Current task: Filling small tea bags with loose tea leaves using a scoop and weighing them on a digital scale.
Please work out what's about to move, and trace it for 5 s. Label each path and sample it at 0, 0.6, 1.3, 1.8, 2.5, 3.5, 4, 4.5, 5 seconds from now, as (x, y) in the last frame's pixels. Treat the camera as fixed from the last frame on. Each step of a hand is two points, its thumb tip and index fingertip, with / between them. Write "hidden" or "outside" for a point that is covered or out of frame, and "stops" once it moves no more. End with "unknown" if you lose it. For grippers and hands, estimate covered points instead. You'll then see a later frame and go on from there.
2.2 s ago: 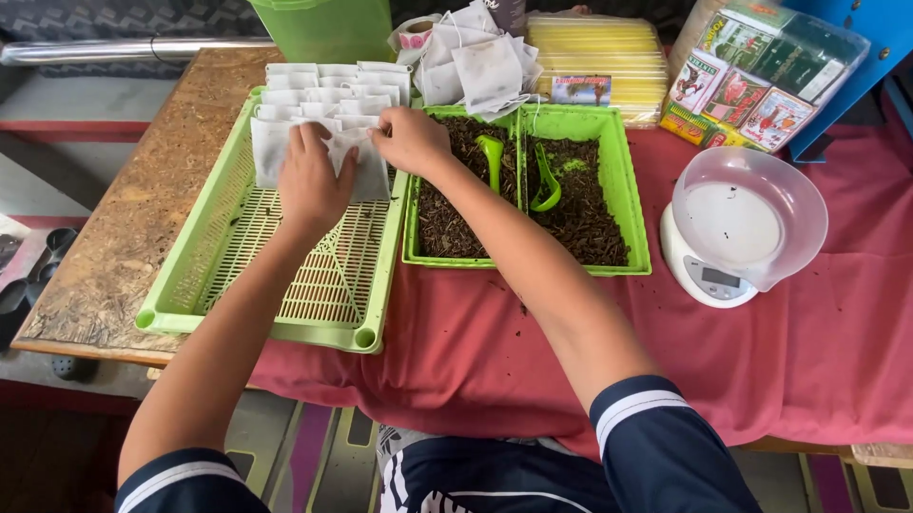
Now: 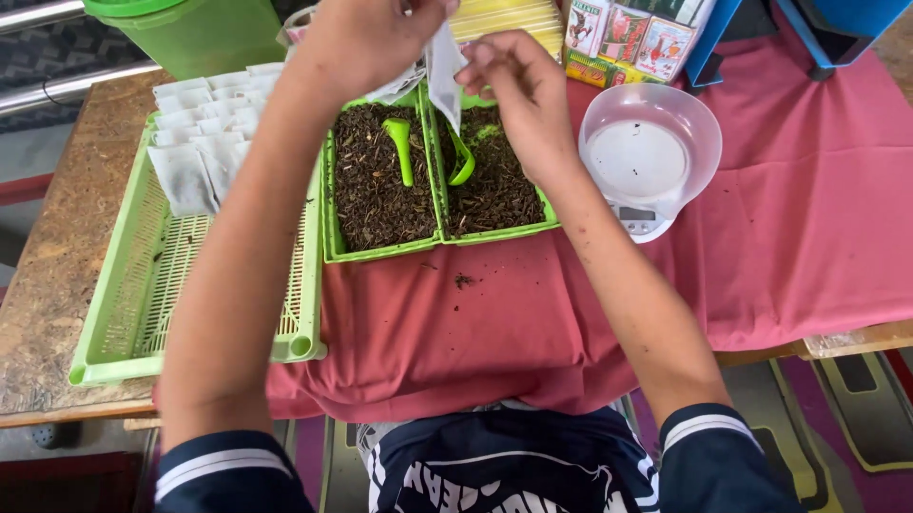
white drawstring tea bag: (445, 74) (481, 131) (451, 118) (456, 133) (440, 131) (461, 140) (471, 132) (471, 128) (459, 125)
left hand: (454, 2)/(421, 21) (483, 111)/(473, 94) (449, 141)/(443, 117) (448, 150)/(457, 105) (416, 148)/(430, 100) (425, 130)/(429, 118) (460, 143)/(469, 113) (460, 133)/(461, 135) (438, 133)/(434, 127)
right hand: (477, 72)/(461, 57) (499, 111)/(490, 111) (482, 139)/(470, 142) (473, 159)/(472, 135) (465, 151)/(472, 149) (469, 144)/(472, 140) (487, 137)/(479, 139) (484, 132)/(478, 136) (488, 136)/(483, 129)

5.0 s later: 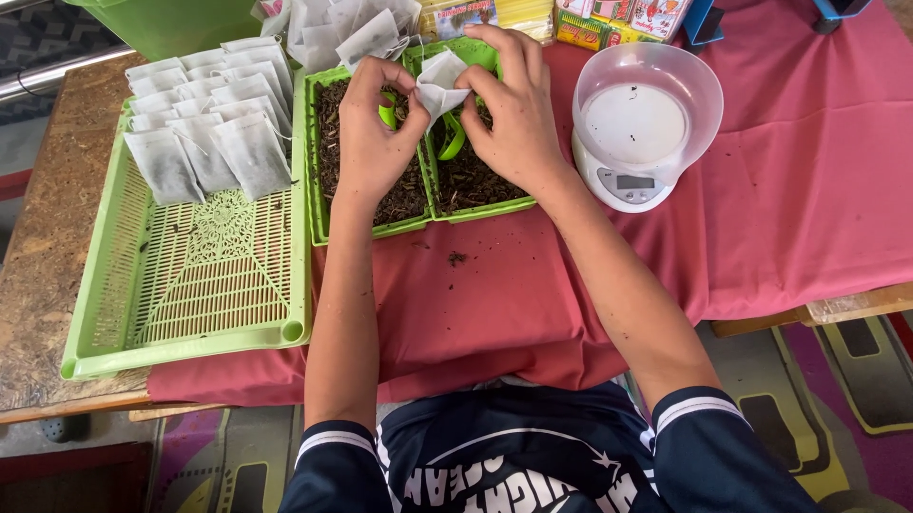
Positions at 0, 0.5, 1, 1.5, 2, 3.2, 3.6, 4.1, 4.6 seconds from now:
white drawstring tea bag: (439, 88) (436, 87) (432, 96) (426, 66) (394, 60) stops
green plastic scoop: (452, 138) (452, 138) (452, 138) (452, 138) (452, 138) (447, 119) (456, 123) (444, 120) (440, 127)
left hand: (417, 98)/(413, 90) (427, 91)/(431, 95) (424, 82)/(414, 89) (404, 69)/(399, 71) (368, 60)/(368, 66) stops
right hand: (471, 100)/(465, 92) (448, 106)/(458, 94) (455, 89)/(460, 81) (457, 85)/(452, 45) (448, 144)/(462, 141) (456, 136)/(451, 108) (457, 143)/(464, 118) (461, 157)/(473, 113) (465, 157)/(460, 133)

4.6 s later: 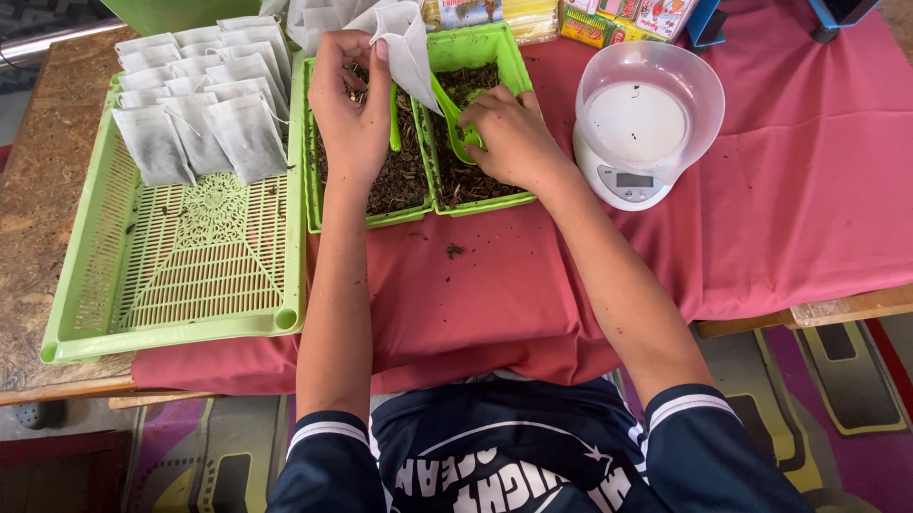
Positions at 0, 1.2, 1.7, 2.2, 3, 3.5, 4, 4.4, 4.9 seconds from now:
white drawstring tea bag: (405, 50) (409, 63) (415, 67) (414, 64) (412, 84) (431, 127) (436, 121) (439, 124) (448, 128)
green plastic scoop: (454, 117) (490, 85) (471, 103) (482, 98) (495, 90) (498, 89) (512, 93) stops
left hand: (379, 47)/(379, 54) (391, 53)/(381, 62) (399, 56)/(387, 65) (397, 55)/(385, 64) (388, 64)/(411, 49) (433, 113)/(442, 109) (437, 111)/(445, 108) stops
right hand: (468, 151)/(464, 126) (505, 82)/(490, 68) (464, 116)/(487, 112) (463, 111)/(489, 88) (474, 93)/(501, 81) (480, 83)/(510, 89) (508, 50)/(531, 69) (521, 36)/(542, 58) (530, 34)/(552, 45)

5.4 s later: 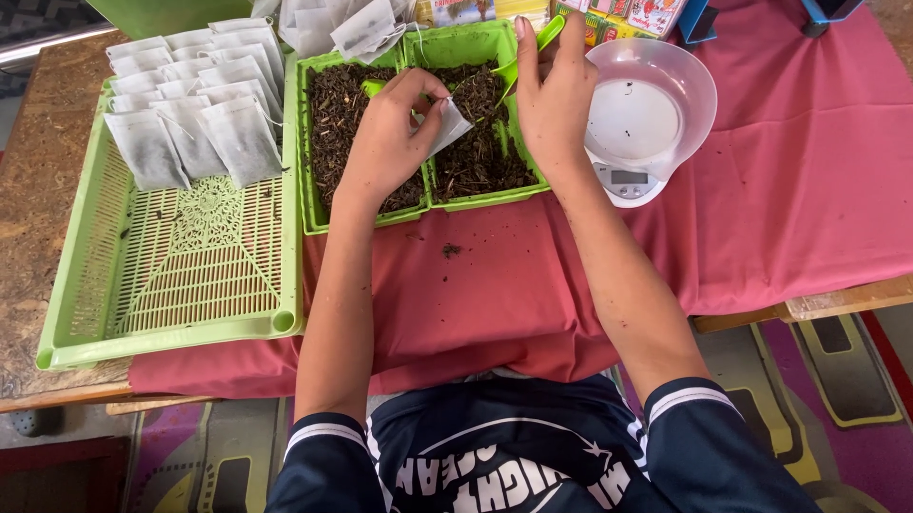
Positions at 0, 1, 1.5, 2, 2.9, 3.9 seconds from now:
white drawstring tea bag: (445, 125) (452, 111) (441, 107) (447, 103) (430, 87) (432, 87)
green plastic scoop: (506, 74) (479, 73) (466, 78) (476, 59) (475, 95) (483, 124)
left hand: (439, 105)/(447, 105) (439, 81)/(442, 83) (427, 70)/(428, 66) (422, 69)/(423, 68) (394, 61)/(398, 59) (394, 58)/(398, 59)
right hand: (524, 26)/(549, 43) (490, 51)/(507, 51) (459, 76)/(457, 70) (502, 50)/(496, 37) (476, 69)/(488, 71) (476, 71)/(488, 71)

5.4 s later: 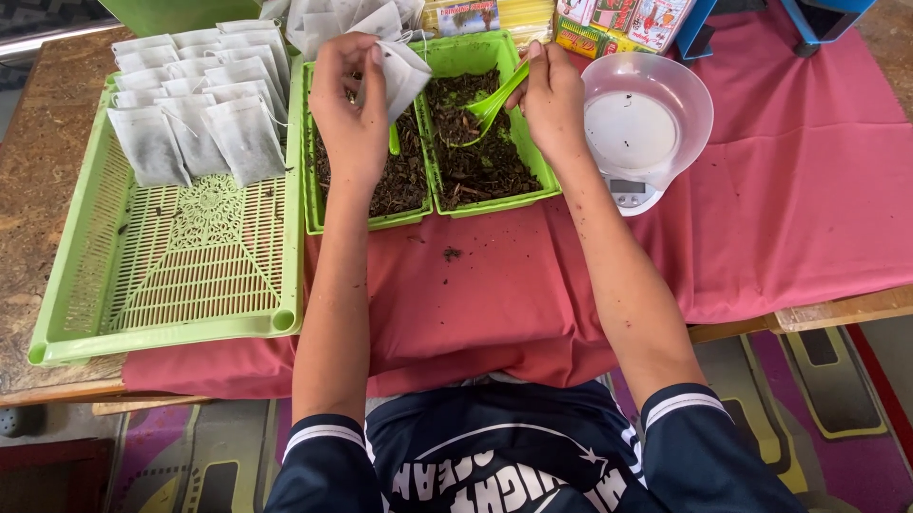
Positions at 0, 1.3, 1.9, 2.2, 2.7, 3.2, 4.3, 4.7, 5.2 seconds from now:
white drawstring tea bag: (401, 74) (436, 109) (428, 103) (427, 101) (420, 92) (408, 88) (422, 90) (430, 97) (437, 108)
green plastic scoop: (489, 104) (484, 80) (462, 72) (478, 52) (501, 39) (470, 127) (493, 91) (513, 70) (494, 73)
left hand: (361, 51)/(367, 43) (430, 86)/(436, 86) (410, 72)/(412, 74) (406, 72)/(409, 75) (394, 63)/(398, 70) (373, 59)/(381, 63) (393, 65)/(398, 68) (406, 73)/(412, 69) (425, 85)/(427, 86)
right hand: (533, 48)/(519, 68) (532, 41)/(522, 62) (493, 60)/(482, 52) (531, 43)/(520, 33) (559, 35)/(552, 20) (481, 79)/(484, 87) (547, 38)/(540, 66) (582, 24)/(563, 51) (560, 32)/(548, 57)

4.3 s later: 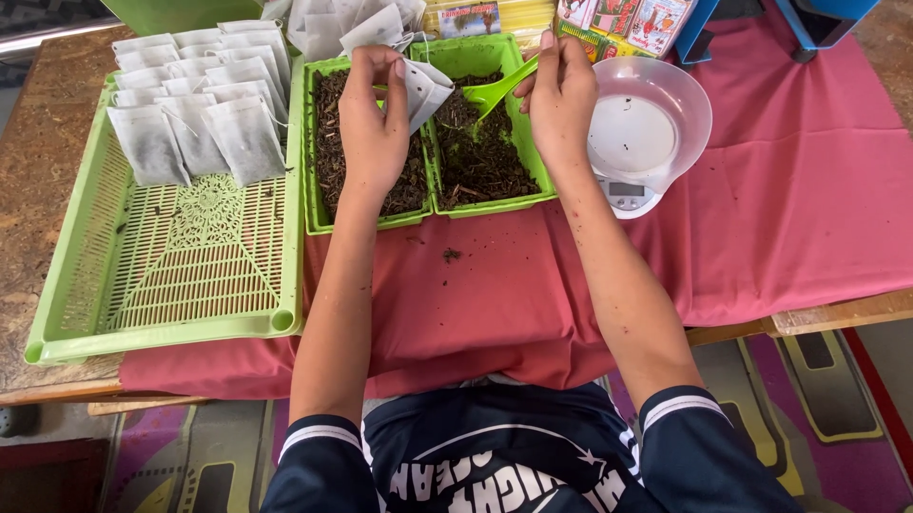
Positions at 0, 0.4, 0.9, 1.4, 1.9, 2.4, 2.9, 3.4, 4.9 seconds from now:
white drawstring tea bag: (424, 91) (432, 98) (438, 109) (427, 107) (430, 109) (420, 93) (404, 97) (387, 99) (451, 81)
green plastic scoop: (494, 93) (514, 72) (496, 75) (461, 83) (459, 88) (451, 81) (475, 42) (478, 129) (476, 132)
left hand: (395, 66)/(400, 68) (408, 74)/(413, 70) (426, 86)/(429, 87) (411, 78)/(412, 81) (419, 80)/(423, 83) (406, 69)/(412, 73) (369, 60)/(376, 61) (363, 58)/(390, 42) (435, 78)/(435, 77)
right hand: (547, 40)/(541, 69) (583, 27)/(564, 54) (561, 34)/(549, 60) (477, 73)/(483, 66) (474, 77)/(454, 81) (469, 85)/(451, 73) (504, 67)/(494, 42) (489, 72)/(488, 57) (468, 77)/(479, 97)

